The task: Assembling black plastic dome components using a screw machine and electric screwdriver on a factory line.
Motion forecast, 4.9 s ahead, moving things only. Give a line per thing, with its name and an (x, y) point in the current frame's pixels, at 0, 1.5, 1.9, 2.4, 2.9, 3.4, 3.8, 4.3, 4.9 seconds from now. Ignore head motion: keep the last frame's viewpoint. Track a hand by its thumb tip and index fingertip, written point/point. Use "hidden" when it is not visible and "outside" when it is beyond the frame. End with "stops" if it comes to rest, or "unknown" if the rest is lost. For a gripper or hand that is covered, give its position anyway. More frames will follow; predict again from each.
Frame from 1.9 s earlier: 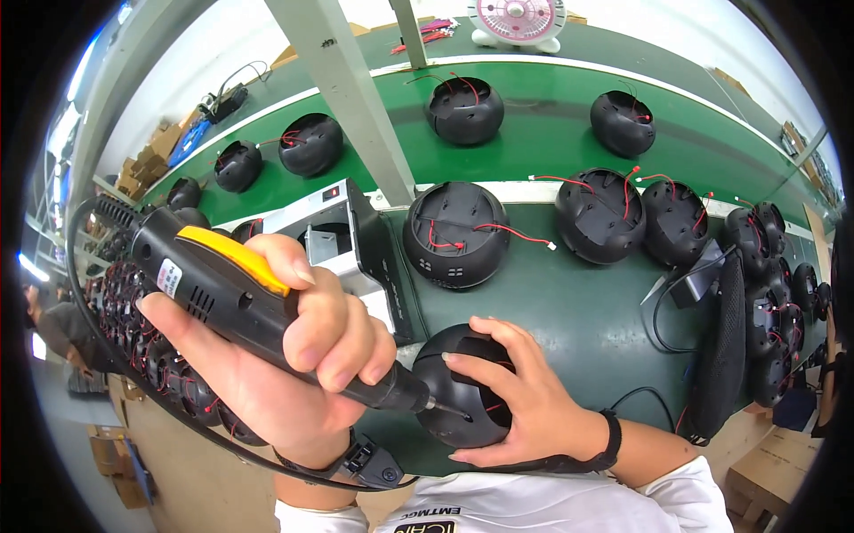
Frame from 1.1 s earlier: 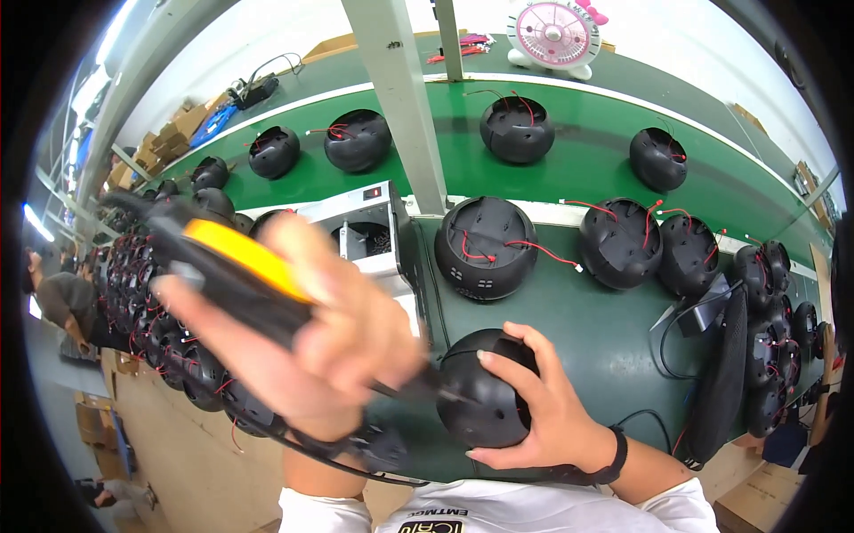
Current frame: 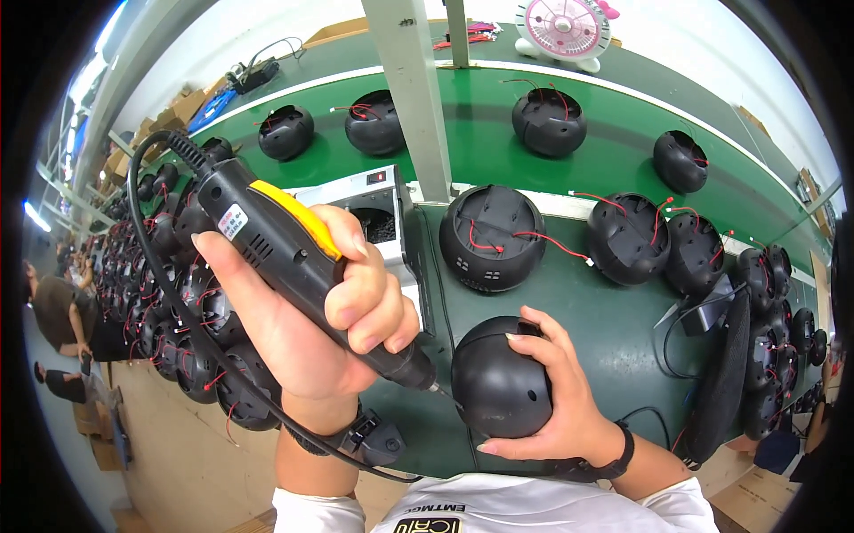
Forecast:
black and yellow electric screwdriver: (296, 260) (208, 376) (178, 399) (236, 271) (213, 324) (240, 472) (427, 441) (382, 444) (236, 419)
black plastic dome with red wires: (503, 377) (673, 130) (674, 165) stops
black plastic dome with red wires: (548, 121) (548, 121) (548, 121) (560, 97) (498, 380) (498, 388) (497, 364) (487, 368) (473, 382)
left hand: (194, 235)/(344, 242) (147, 367)/(172, 375) (131, 415)/(182, 396) (167, 348)/(311, 258) (139, 389)/(256, 268) outside/(258, 437) (475, 463)/(432, 440) (423, 525)/(421, 462) (157, 492)/(239, 389)
right hand: (489, 445)/(512, 341) (645, 179)/(644, 106) (609, 103)/(626, 99) (584, 131)/(589, 68) (496, 429)/(521, 320) (489, 452)/(516, 324) (472, 432)/(520, 316) (470, 425)/(510, 316) (453, 441)/(500, 327)

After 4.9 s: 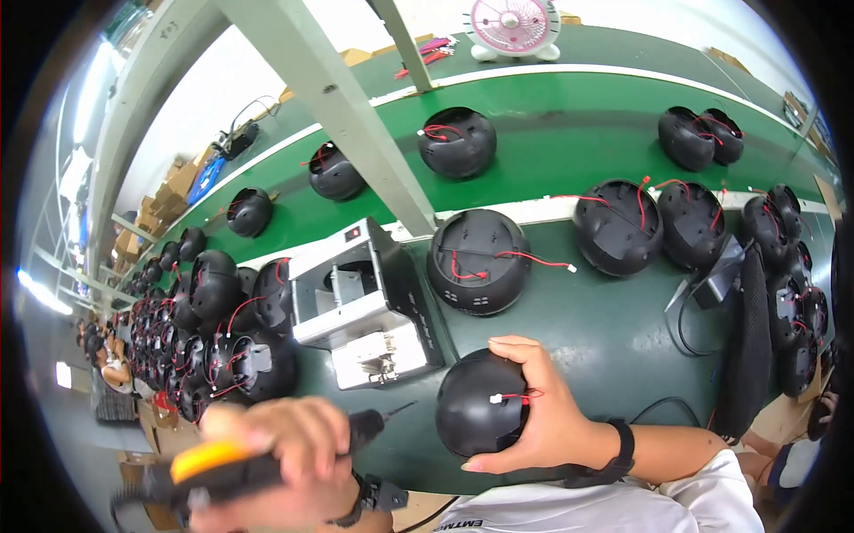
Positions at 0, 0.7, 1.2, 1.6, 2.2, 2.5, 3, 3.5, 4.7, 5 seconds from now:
black and yellow electric screwdriver: (254, 466) (411, 489) (414, 506) (408, 520) (242, 333) (292, 335) (299, 326) (329, 303) (222, 373) (266, 326)
black plastic dome with red wires: (483, 404) (478, 399) (481, 389) (493, 376) (502, 402) (498, 396) (487, 404) (491, 400) (474, 402) (472, 407)
left hand: (198, 525)/(252, 444) outside outside/(428, 521) (480, 490)/(452, 497) (189, 370)/(283, 304) (211, 342)/(317, 319) (150, 323)/(349, 280) (227, 260)/(359, 248) (128, 351)/(203, 310) (152, 310)/(299, 278)
right hand: (469, 462)/(495, 349) (461, 461)/(492, 347) (468, 446)/(498, 342) (490, 446)/(501, 345) (508, 462)/(488, 375) (506, 462)/(485, 355) (500, 460)/(462, 367) (510, 472)/(469, 348) (488, 460)/(454, 340) (487, 462)/(451, 341)

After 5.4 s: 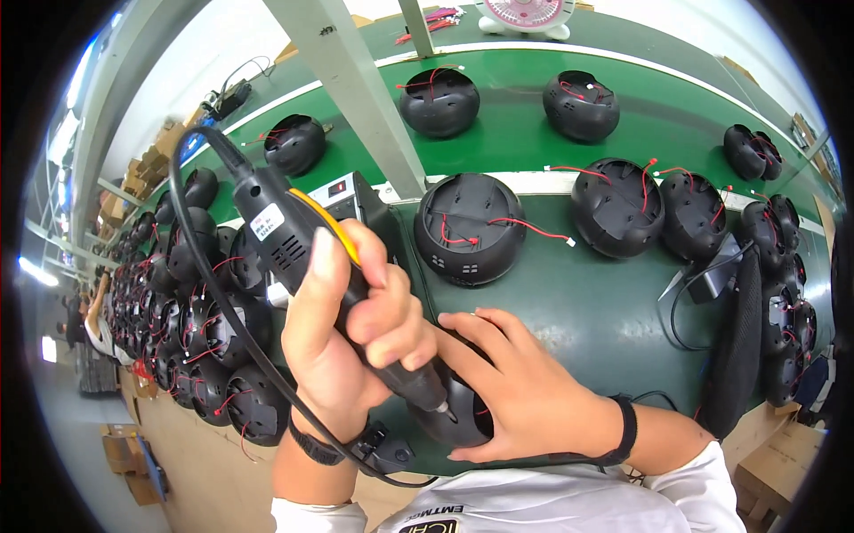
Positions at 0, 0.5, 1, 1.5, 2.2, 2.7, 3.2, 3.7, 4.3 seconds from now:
black and yellow electric screwdriver: (327, 280) (312, 305) (170, 323) (220, 318) (190, 391) (321, 306) hidden hidden hidden
black plastic dome with red wires: (456, 393) (456, 396) (480, 399) (499, 366) (493, 390) (441, 366) (690, 119) (703, 159) (703, 159)
black plastic dome with red wires: (580, 107) (580, 107) (580, 107) (580, 107) (580, 107) (580, 107) (580, 107) (580, 107) (778, 106)
left hand: (285, 229)/(357, 266) (363, 350)/(359, 345) (107, 369)/(193, 286) (142, 362)/(243, 288) (139, 491)/(340, 320) (405, 340)/(381, 291) outside/(254, 502) (350, 439)/(341, 410) (374, 398)/(366, 380)
right hand: (462, 442)/(430, 329) (461, 451)/(425, 355) (485, 457)/(482, 358) (489, 434)/(485, 336) (480, 448)/(476, 368) (437, 416)/(439, 336) (722, 97)/(703, 81) (672, 70)/(695, 63) (693, 111)/(711, 60)

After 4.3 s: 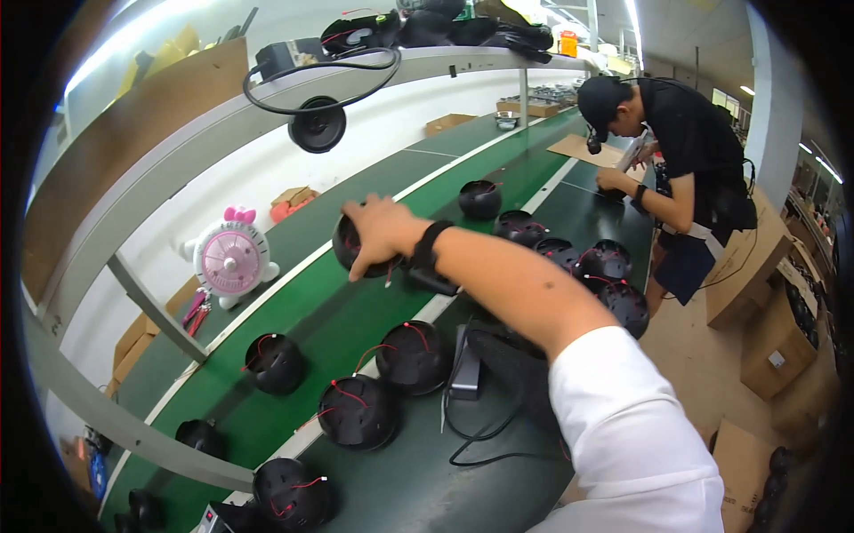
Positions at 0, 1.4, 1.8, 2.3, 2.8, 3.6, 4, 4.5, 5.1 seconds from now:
black plastic dome with red wires: (364, 244) (453, 304) hidden hidden hidden hidden hidden hidden hidden
black plastic dome with red wires: (275, 362) (275, 362) (318, 334) (286, 300) outside outside outside stops
black plastic dome with red wires: (200, 442) (200, 442) (200, 442) (200, 442) (200, 442) (200, 442) (200, 442) (200, 442) (259, 392)
left hand: outside outside outside outside outside/(397, 532) outside/(400, 529) outside/(402, 530) outside outside
right hand: (363, 278)/(356, 211) (437, 320)/(416, 271) (276, 343)/(291, 298) (277, 349)/(255, 277) unknown

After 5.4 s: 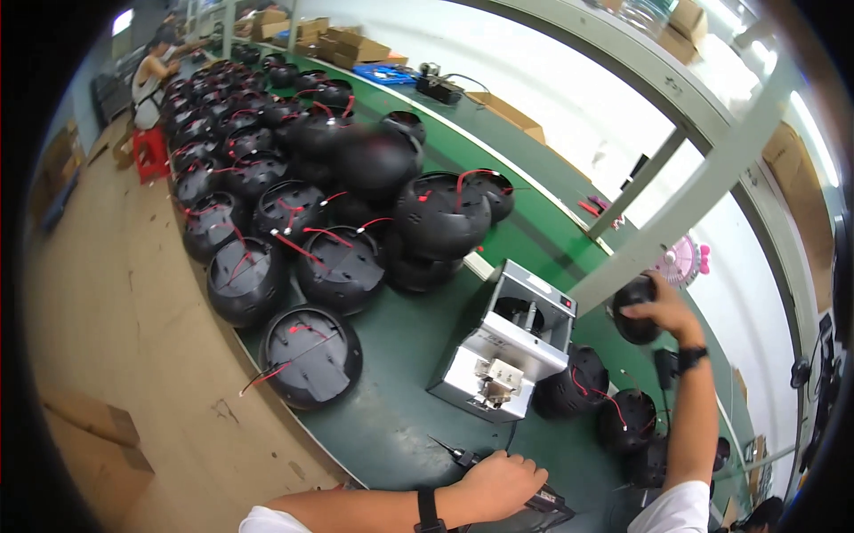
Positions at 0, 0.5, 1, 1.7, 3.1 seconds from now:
black and yellow electric screwdriver: (514, 482) (524, 479) (514, 479) (507, 488) (447, 434)
black plastic dome with red wires: (638, 309) (413, 327) (402, 326) (413, 333) (413, 333)
black plastic dome with red wires: (488, 196) (488, 196) (488, 196) (488, 196) (579, 475)
left hand: (526, 501)/(528, 481) (532, 499)/(543, 472) (529, 502)/(533, 478) (516, 508)/(525, 489) (455, 489)/(472, 392)
right hand: (628, 314)/(641, 275) (427, 393)/(388, 279) (395, 370)/(382, 280) (516, 177)/(540, 178) (620, 492)/(598, 435)

